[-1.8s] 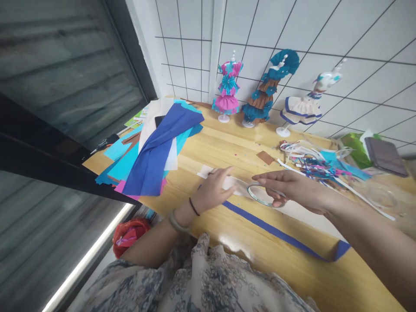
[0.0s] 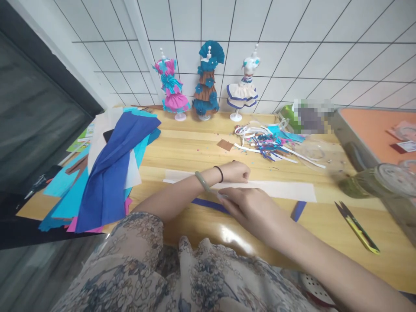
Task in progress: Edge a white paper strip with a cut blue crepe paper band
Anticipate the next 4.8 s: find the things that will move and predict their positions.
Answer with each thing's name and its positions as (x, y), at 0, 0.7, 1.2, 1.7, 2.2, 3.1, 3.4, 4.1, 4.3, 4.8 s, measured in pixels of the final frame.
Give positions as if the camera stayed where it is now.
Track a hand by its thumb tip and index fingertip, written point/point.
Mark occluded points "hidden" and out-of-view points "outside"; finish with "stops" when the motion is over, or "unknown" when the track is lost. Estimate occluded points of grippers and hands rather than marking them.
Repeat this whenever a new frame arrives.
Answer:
white tape roll: (228, 202) (229, 193) (226, 185) (219, 179) (195, 162) (178, 159) (213, 166) (242, 187) stops
long white paper strip: (240, 185) (232, 184) stops
left hand: (245, 182)/(245, 184) (202, 160)/(200, 164) (236, 231)/(233, 204) (248, 223)/(235, 195) (249, 225)/(236, 196) (250, 225)/(237, 197) (250, 227)/(236, 197) (255, 227)/(243, 199) (259, 228)/(246, 200) (266, 230)/(252, 201)
right hand: (224, 200)/(225, 206) (227, 193)/(225, 198) (225, 180)/(223, 183) (215, 171)/(214, 173) (191, 157)/(192, 157) (172, 153)/(177, 153) (213, 165)/(209, 161) (242, 186)/(237, 179) (244, 187)/(237, 181) (249, 189)/(241, 190)

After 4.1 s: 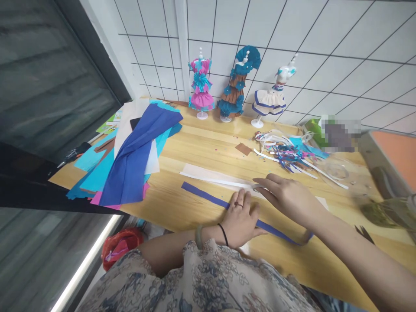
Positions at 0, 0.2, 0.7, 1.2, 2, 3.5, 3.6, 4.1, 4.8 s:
white tape roll: (261, 191) (263, 191) (261, 192) (260, 192) (260, 192) (266, 192) (266, 192) (267, 193) (268, 199)
long white paper strip: (248, 186) (248, 186) (248, 186) (248, 186) (248, 186) (250, 181) (250, 180) (250, 177) (253, 175)
left hand: (268, 233)/(258, 204) (273, 234)/(260, 205) (279, 238)/(267, 207) (260, 225)/(256, 214) (191, 175)/(191, 170) (202, 181)/(204, 179) (201, 181)/(202, 179) (210, 182)/(212, 178) (260, 210)/(268, 192)
right hand: (263, 190)/(256, 182) (264, 191)/(256, 184) (268, 194)/(258, 194) (264, 193)/(262, 196) (261, 194)/(259, 196) (267, 188)/(261, 192) (266, 189)/(259, 191) (269, 190)/(261, 191) (271, 201)/(258, 194)

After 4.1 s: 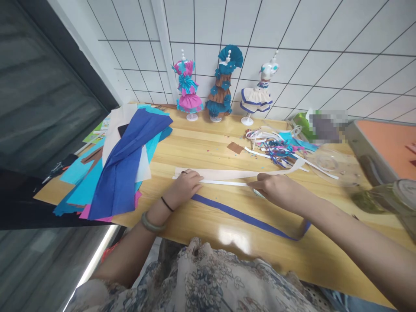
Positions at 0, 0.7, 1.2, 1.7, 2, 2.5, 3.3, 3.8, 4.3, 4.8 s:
white tape roll: (260, 191) (261, 197) (269, 207) (271, 215) (273, 211) (274, 206) (272, 191) stops
long white paper strip: (242, 176) (244, 174) (240, 179) (241, 182) (242, 181) (248, 182) stops
left hand: (202, 185)/(205, 181) (254, 209)/(260, 190) (266, 173)/(260, 177) (278, 189)/(278, 187) (283, 188)/(287, 183) (235, 180)/(236, 181) (245, 186)/(247, 187) (239, 186)/(245, 186) (239, 184)/(245, 185) (243, 185)/(243, 185)
right hand: (261, 187)/(254, 189) (264, 199)/(251, 192) (268, 199)/(260, 198) (268, 205)/(260, 205) (271, 201)/(264, 205) (270, 203)/(263, 205) (270, 196)/(260, 192) stops

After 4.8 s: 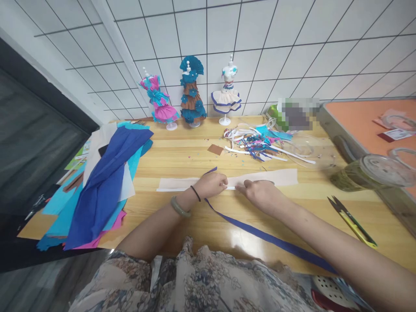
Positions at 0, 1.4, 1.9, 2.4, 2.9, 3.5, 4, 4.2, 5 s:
left hand: (225, 186)/(226, 186) (228, 188)/(225, 188) (229, 189)/(227, 188) (225, 186)/(225, 190) (216, 185)/(221, 184) (211, 187)/(217, 186) (211, 187)/(215, 190) (214, 186)/(215, 189) (217, 187)/(214, 189)

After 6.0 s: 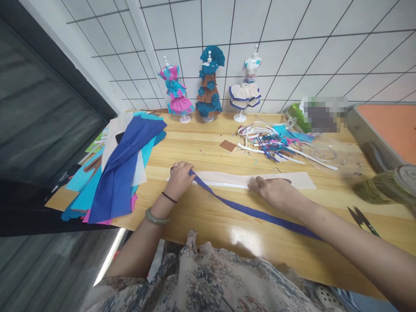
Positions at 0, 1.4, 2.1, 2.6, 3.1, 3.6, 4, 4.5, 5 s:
white tape roll: (268, 183) (268, 183) (269, 184) (276, 185) (290, 188) (297, 192) (306, 203) (306, 193) (311, 200)
narrow blue crepe paper band: (254, 212) (238, 214) stops
left hand: (194, 175)/(195, 167) (212, 203)/(210, 184) (241, 208)/(239, 187) (254, 209)/(249, 189) (255, 208)/(250, 191) (254, 209)/(250, 188) (256, 206)/(251, 190) (254, 190)/(257, 185) (264, 184)/(261, 187)
right hand: (266, 188)/(255, 186) (266, 189)/(254, 186) (264, 190)/(257, 190) (268, 189)/(260, 184) (282, 186)/(279, 185) (286, 186)/(282, 185) (294, 192)/(292, 197) (294, 189)/(294, 190) (297, 199)/(303, 205)

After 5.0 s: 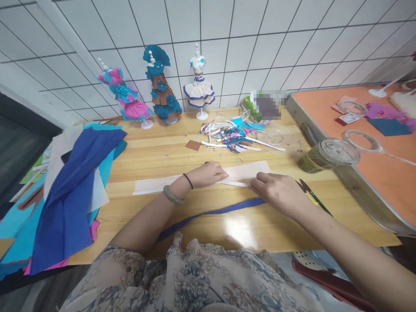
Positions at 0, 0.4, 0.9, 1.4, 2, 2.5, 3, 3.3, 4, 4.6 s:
white tape roll: (265, 184) (267, 180) (267, 181) (262, 174) (260, 172) stops
left hand: (227, 178)/(226, 181) (228, 176)/(230, 175) (235, 180)/(230, 174) (235, 177)/(230, 174) (240, 177)/(233, 174) (246, 173)/(237, 171) stops
right hand: (254, 185)/(260, 189) (256, 185)/(259, 189) (255, 191)/(254, 194) (252, 175)/(258, 180) (254, 175)/(255, 178) (257, 174)/(255, 177) (256, 173)/(256, 176) (255, 174)/(254, 176) stops

